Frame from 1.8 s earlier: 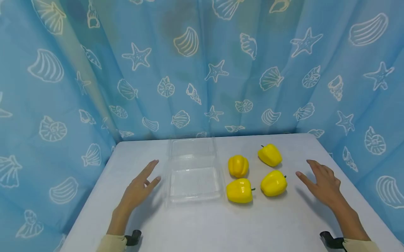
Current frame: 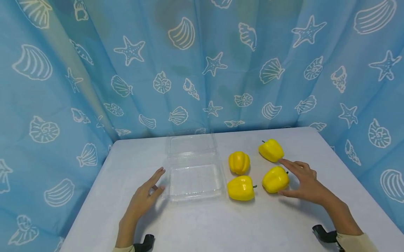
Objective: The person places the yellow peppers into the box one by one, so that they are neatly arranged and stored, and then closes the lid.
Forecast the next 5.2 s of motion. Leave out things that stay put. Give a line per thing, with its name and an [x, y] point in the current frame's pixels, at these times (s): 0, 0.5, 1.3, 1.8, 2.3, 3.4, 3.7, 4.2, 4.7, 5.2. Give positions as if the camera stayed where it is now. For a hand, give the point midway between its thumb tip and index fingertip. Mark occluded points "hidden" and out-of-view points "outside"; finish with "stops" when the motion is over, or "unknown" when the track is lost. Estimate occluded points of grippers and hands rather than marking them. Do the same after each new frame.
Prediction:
yellow bell pepper: [275, 180] [276, 178] [271, 169] [267, 165] [258, 163] [246, 162] [242, 161] [232, 160] [220, 159] [209, 159]
right hand: [278, 174] [279, 174] [275, 166] [271, 162] [262, 160] [249, 158] [245, 158] [236, 156] [224, 156] [213, 155]

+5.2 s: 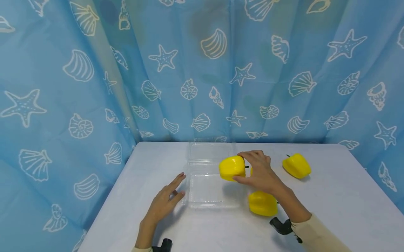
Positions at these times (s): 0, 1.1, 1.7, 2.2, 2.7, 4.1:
yellow bell pepper: [232, 168] [211, 167] [202, 171] [199, 174] [199, 176] [201, 177]
right hand: [237, 164] [215, 163] [206, 168] [203, 170] [204, 170] [240, 170]

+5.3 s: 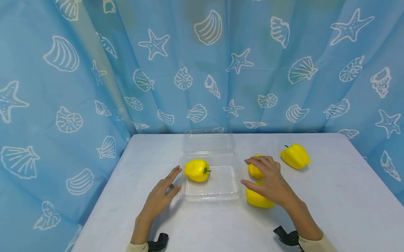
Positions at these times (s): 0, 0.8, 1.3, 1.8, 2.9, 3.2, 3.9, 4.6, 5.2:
yellow bell pepper: [259, 197] [259, 197] [259, 197] [259, 197] [264, 194] [266, 191] [268, 182] [256, 173] [252, 171]
right hand: [245, 170] [251, 175] [255, 178] [263, 186] [266, 190] [270, 187] [272, 178] [262, 170] [258, 167]

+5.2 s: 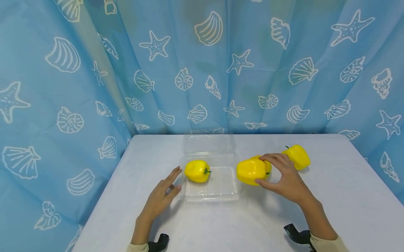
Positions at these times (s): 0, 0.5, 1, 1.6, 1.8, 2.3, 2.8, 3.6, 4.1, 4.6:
yellow bell pepper: [252, 172] [244, 169] [239, 167] [231, 166] [228, 166] [225, 165] [223, 165] [223, 166] stops
right hand: [258, 168] [251, 165] [246, 163] [237, 163] [234, 162] [232, 161] [228, 161] [228, 163] stops

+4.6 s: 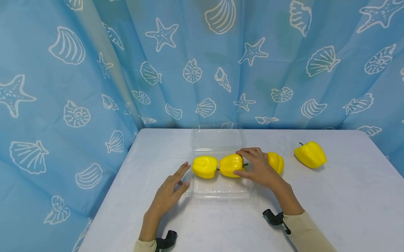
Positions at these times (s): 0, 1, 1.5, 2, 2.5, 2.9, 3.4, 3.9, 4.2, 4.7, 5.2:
darker yellow bell pepper: [275, 162] [275, 162] [275, 162] [280, 165] [280, 165] [280, 165] [279, 165] [279, 164] [280, 164] [282, 162] [285, 160]
right hand: [236, 161] [249, 157] [266, 157] [276, 159] [279, 160] [278, 161] [277, 163] [276, 162] [278, 162] [280, 160] [280, 158]

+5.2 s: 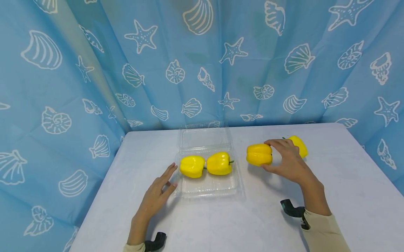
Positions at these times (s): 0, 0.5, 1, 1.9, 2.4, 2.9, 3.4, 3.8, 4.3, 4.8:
darker yellow bell pepper: [259, 155] [255, 154] [248, 155] [237, 159] [229, 161] [222, 163] [216, 166] [212, 167] [206, 169] [198, 173]
right hand: [263, 154] [260, 153] [253, 155] [242, 158] [234, 160] [228, 163] [221, 164] [217, 166] [211, 168] [204, 171]

